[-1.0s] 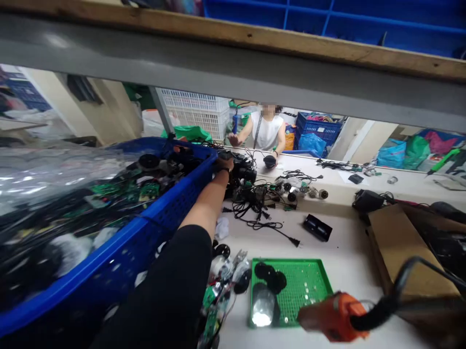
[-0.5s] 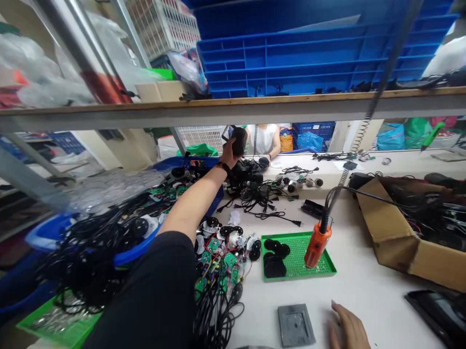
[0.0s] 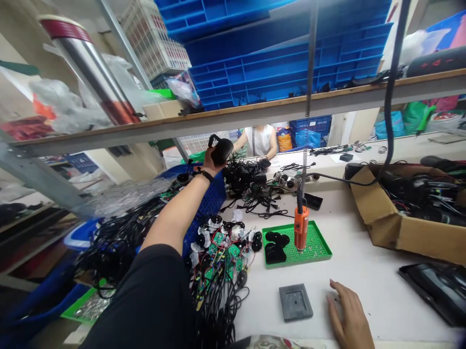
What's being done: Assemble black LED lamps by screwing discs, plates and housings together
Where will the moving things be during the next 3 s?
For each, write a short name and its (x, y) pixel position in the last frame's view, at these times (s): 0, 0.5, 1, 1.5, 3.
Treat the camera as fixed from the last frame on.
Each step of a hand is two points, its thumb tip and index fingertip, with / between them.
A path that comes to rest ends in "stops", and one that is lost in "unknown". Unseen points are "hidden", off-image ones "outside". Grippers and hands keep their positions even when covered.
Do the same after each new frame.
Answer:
black lamp housing with bracket and cord: hidden (205, 161) (203, 180) (211, 224) outside
right hand: (330, 301)/(330, 284) (319, 303)/(316, 294) (254, 232)/(253, 225) (231, 175)/(233, 177) outside/(308, 314)

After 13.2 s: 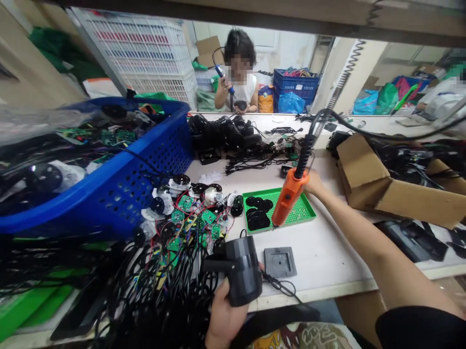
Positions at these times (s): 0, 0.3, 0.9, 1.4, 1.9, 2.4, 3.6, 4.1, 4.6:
black lamp housing with bracket and cord: (242, 270) (241, 266) (244, 278) (253, 282) (266, 282) (266, 297) (270, 307) stops
orange electric screwdriver: (289, 197) (289, 197) (289, 197) (289, 197) (289, 197) (289, 197) hidden (323, 223) (315, 258)
small black plastic shell: hidden (312, 185) (302, 188) stops
left hand: (226, 275)/(243, 262) (227, 273)/(244, 259) (233, 294)/(251, 261) (250, 303)/(251, 266) (287, 308)/(253, 272) (280, 334)/(257, 282) (268, 314)/(260, 280) (274, 316)/(261, 278) (272, 315)/(259, 279)

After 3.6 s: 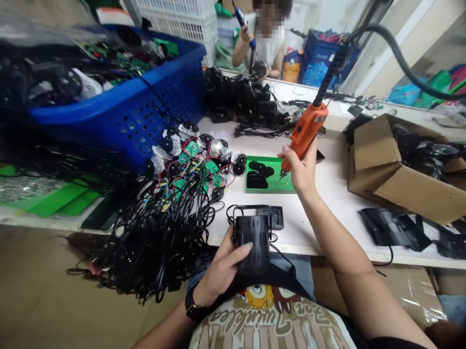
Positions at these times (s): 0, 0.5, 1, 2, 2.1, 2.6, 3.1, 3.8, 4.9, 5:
black lamp housing with bracket and cord: (252, 242) (252, 247) (251, 245) (246, 231) (245, 230) (245, 228) (247, 236) stops
orange electric screwdriver: hidden (317, 166) (301, 184) (313, 232) (311, 231) (307, 225) (316, 211) (321, 211) (324, 206) (325, 206)
left hand: (250, 244)/(248, 225) (254, 248)/(249, 224) (253, 247)/(247, 224) (248, 229)/(239, 219) (247, 228)/(239, 219) (246, 227)/(239, 218) (248, 235)/(241, 219) (252, 233)/(239, 217) (253, 234)/(245, 220) (252, 234)/(244, 220)

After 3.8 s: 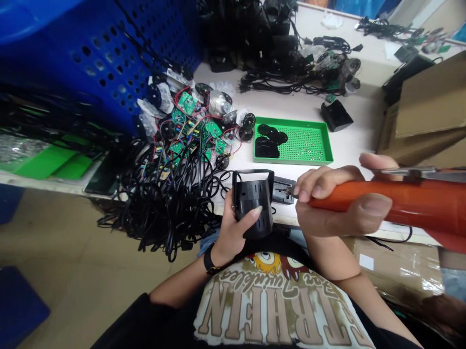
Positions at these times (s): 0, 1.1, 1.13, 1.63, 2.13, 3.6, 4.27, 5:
black lamp housing with bracket and cord: (253, 207) (257, 209) (256, 209) (253, 213) (268, 209) (266, 206) (266, 204) (262, 206)
orange electric screwdriver: (397, 202) (393, 190) (393, 190) (407, 197) (374, 207) (360, 237) (355, 254) (370, 235)
left hand: (259, 208)/(245, 189) (261, 209)/(251, 192) (260, 209)/(251, 192) (251, 214)/(248, 189) (275, 219)/(259, 186) (259, 198)/(255, 186) (263, 197)/(254, 184) (256, 224)/(242, 176)
right hand: (370, 193)/(353, 182) (347, 184)/(335, 179) (352, 183)/(337, 180) (391, 200)/(371, 163) (352, 215)/(341, 182) (394, 249)/(351, 200) (347, 270)/(322, 230) (438, 241)/(383, 191)

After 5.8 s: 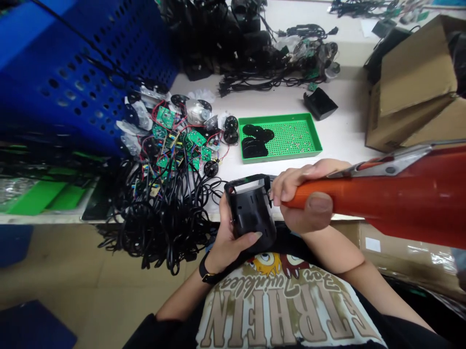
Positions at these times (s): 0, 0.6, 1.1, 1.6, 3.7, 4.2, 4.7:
black lamp housing with bracket and cord: (251, 217) (249, 221) (249, 220) (246, 220) (256, 218) (260, 221) (261, 224)
orange electric screwdriver: (386, 194) (398, 190) (387, 200) (378, 209) hidden hidden hidden
left hand: (258, 231)/(229, 188) (246, 233)/(229, 189) (246, 232)/(230, 189) (238, 232)/(245, 194) (266, 230)/(246, 188) (254, 216)/(246, 192) (245, 211)/(246, 198)
right hand: (307, 208)/(294, 178) (355, 206)/(343, 156) unknown

